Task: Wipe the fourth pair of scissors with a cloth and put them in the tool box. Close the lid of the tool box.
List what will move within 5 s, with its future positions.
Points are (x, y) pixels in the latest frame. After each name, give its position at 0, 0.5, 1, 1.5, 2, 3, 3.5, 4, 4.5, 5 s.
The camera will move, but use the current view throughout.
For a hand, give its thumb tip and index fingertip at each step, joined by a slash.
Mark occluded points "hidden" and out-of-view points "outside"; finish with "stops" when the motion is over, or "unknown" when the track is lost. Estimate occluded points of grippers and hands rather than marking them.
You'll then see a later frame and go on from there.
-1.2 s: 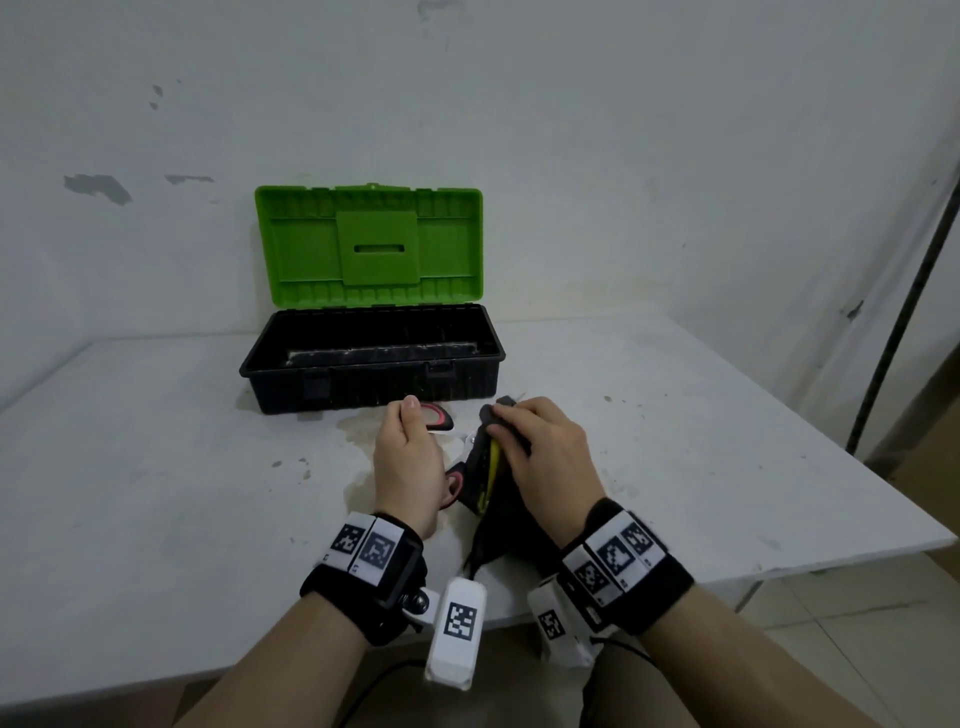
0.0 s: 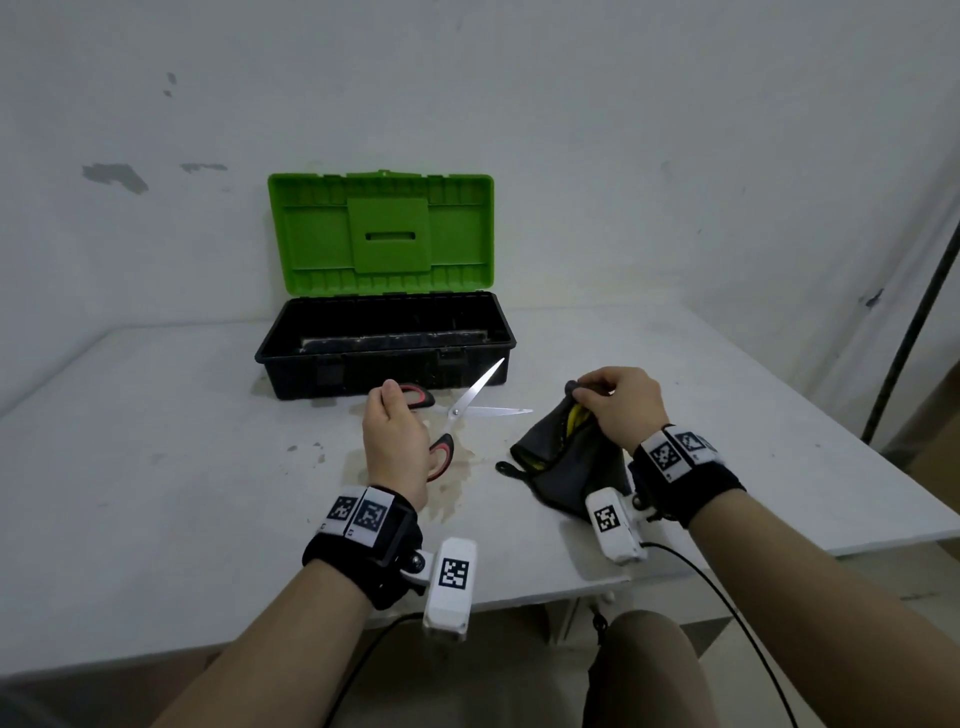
scissors with red and black handles: (453, 413) (467, 405) (473, 386) (473, 366) (463, 360) (332, 318) hidden hidden hidden (316, 359)
dark grey and yellow cloth: (567, 459) (568, 458) (576, 440) stops
left hand: (385, 382)/(416, 397) (402, 380)/(433, 394) (403, 375)/(435, 387) (448, 408)/(450, 408) (460, 406)/(454, 409) (263, 356)/(262, 350) (268, 357)/(269, 349) (267, 356)/(269, 349) (280, 261)/(266, 257) (263, 148)/(272, 192)
right hand: (576, 391)/(577, 387) (569, 418)/(569, 400) (471, 419)/(472, 432) (487, 393)/(483, 399) (455, 384)/(474, 396) (309, 321)/(348, 323) (300, 355)/(322, 351) (310, 349)/(327, 351) (422, 243)/(444, 256) (486, 167)/(491, 209)

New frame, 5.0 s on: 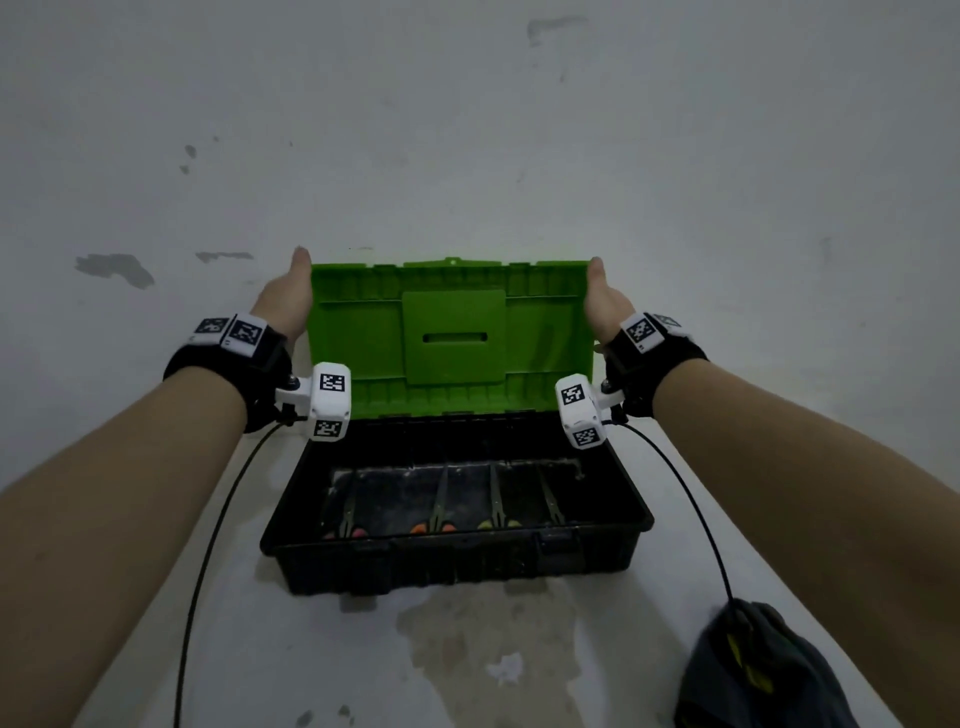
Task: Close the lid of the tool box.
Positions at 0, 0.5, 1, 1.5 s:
green tool box lid: (453, 338) (458, 383) (459, 454) (462, 456)
left hand: (297, 234)/(307, 284) (267, 391)/(264, 400) (284, 519)/(267, 521) (285, 527)/(266, 528)
right hand: (596, 254)/(590, 303) (618, 367)/(619, 368) (614, 493)/(633, 462) (620, 493)/(637, 461)

